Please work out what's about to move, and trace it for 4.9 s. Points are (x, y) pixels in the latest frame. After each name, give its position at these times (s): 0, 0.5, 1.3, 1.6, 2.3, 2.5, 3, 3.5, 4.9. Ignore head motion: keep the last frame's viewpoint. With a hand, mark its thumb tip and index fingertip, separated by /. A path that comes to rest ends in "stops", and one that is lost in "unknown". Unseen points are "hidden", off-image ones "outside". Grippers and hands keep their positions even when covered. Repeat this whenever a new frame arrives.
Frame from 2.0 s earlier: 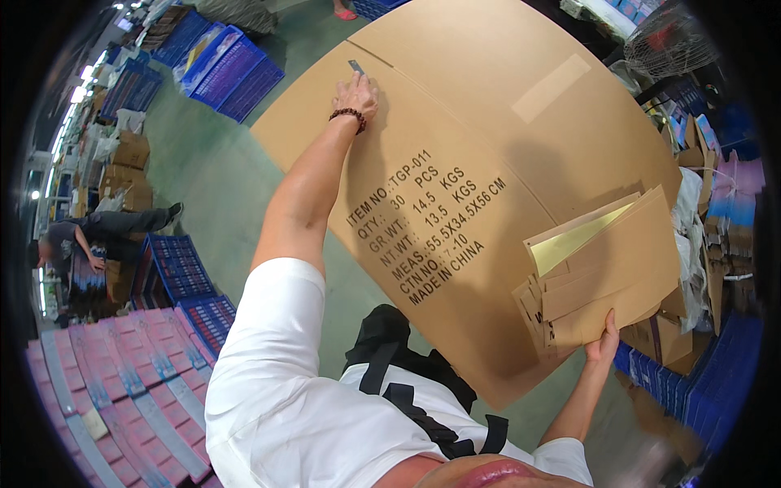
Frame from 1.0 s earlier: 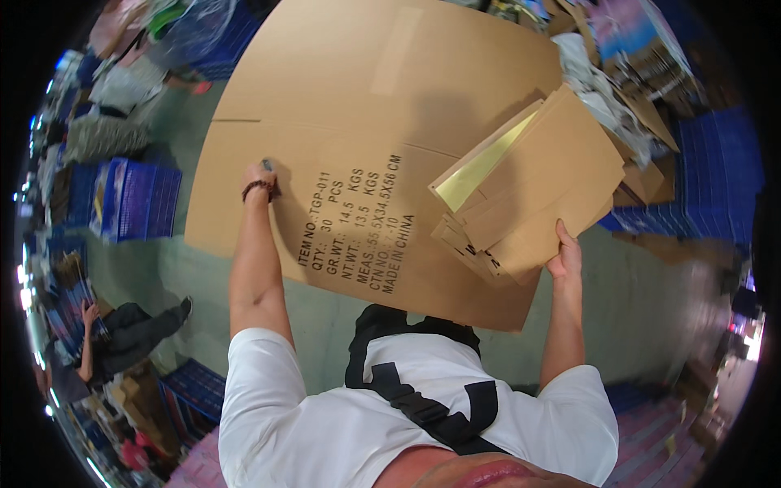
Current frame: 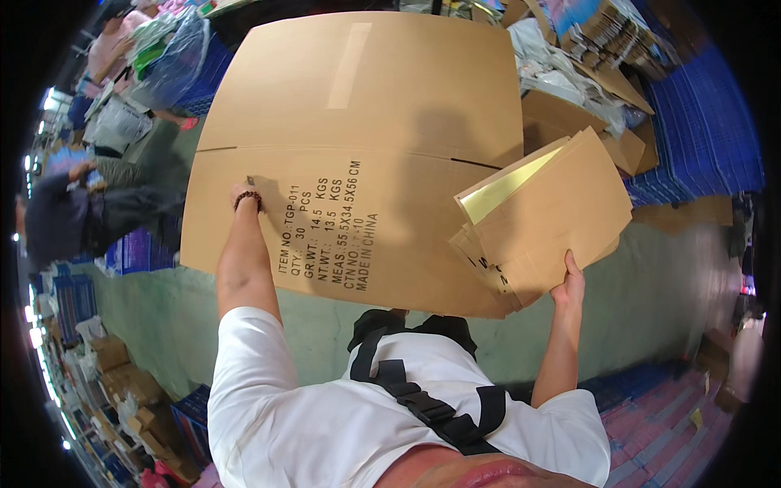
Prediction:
stack of cut cardboard pieces: (545, 220) (519, 180) (199, 261) (166, 246) (113, 247) (107, 248) (111, 235) (120, 235) (118, 231)
small metal cutter blade: (250, 182) (254, 243) (290, 425) (237, 394) (208, 391) (179, 375) (128, 339) (110, 290) (117, 237)
left hand: (255, 192)/(250, 195) (258, 256)/(259, 261) (294, 427)/(298, 427) (243, 399)/(241, 398) (211, 389)/(213, 391) (170, 369)/(172, 370) (131, 342)/(131, 343) (109, 292)/(110, 294) (103, 253)/(105, 253)
right hand: (570, 251)/(566, 243) (553, 199)/(541, 193) (221, 241)/(226, 239) (185, 232)/(190, 232) (120, 234)/(124, 236) (113, 237)/(117, 237) (118, 233)/(123, 231) (130, 239)/(136, 238) (123, 252)/(128, 251)

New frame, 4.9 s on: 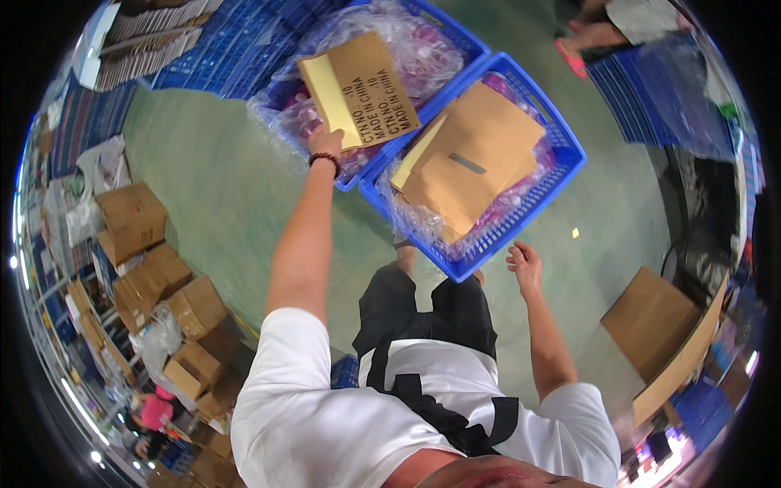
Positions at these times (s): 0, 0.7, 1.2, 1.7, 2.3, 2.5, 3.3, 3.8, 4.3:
printed cardboard piece with yellow strip: (358, 93) (490, 252) (563, 242) (580, 220) (605, 319) (614, 333) (697, 340) (735, 304) (757, 268)
left hand: (342, 131)/(334, 126) (437, 260)/(443, 252) (498, 249)/(495, 243) (491, 239)/(489, 242) (557, 263)/(553, 262) (575, 270)/(569, 268) (670, 306)/(666, 301) (719, 255)/(711, 270) (736, 242)/(732, 242)
right hand: (514, 249)/(513, 244) (530, 263)/(517, 255) (568, 266)/(567, 258) (591, 236)/(589, 226) (586, 320)/(586, 310) (590, 331)/(592, 319) (665, 336)/(667, 331) (705, 312)/(705, 309) (732, 269)/(731, 268)

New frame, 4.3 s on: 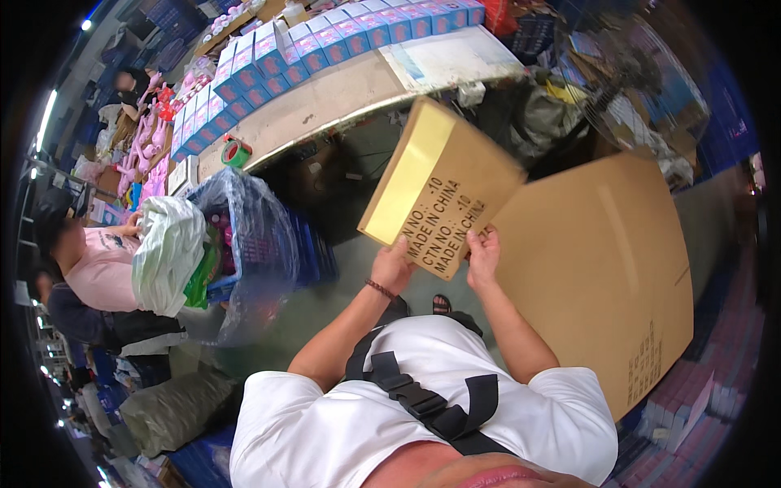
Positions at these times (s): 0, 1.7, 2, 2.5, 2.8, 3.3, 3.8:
printed cardboard piece with yellow strip: (442, 189) outside outside outside outside stops
left hand: (402, 236)/(412, 232) (384, 99)/(369, 83) (384, 101)/(371, 85) (381, 103)/(371, 88) (381, 102)/(370, 85) (387, 92)/(379, 77) (474, 185)/(468, 182)
right hand: (471, 232)/(476, 221) outside outside outside outside (403, 56)/(400, 56) (554, 287)/(558, 286)

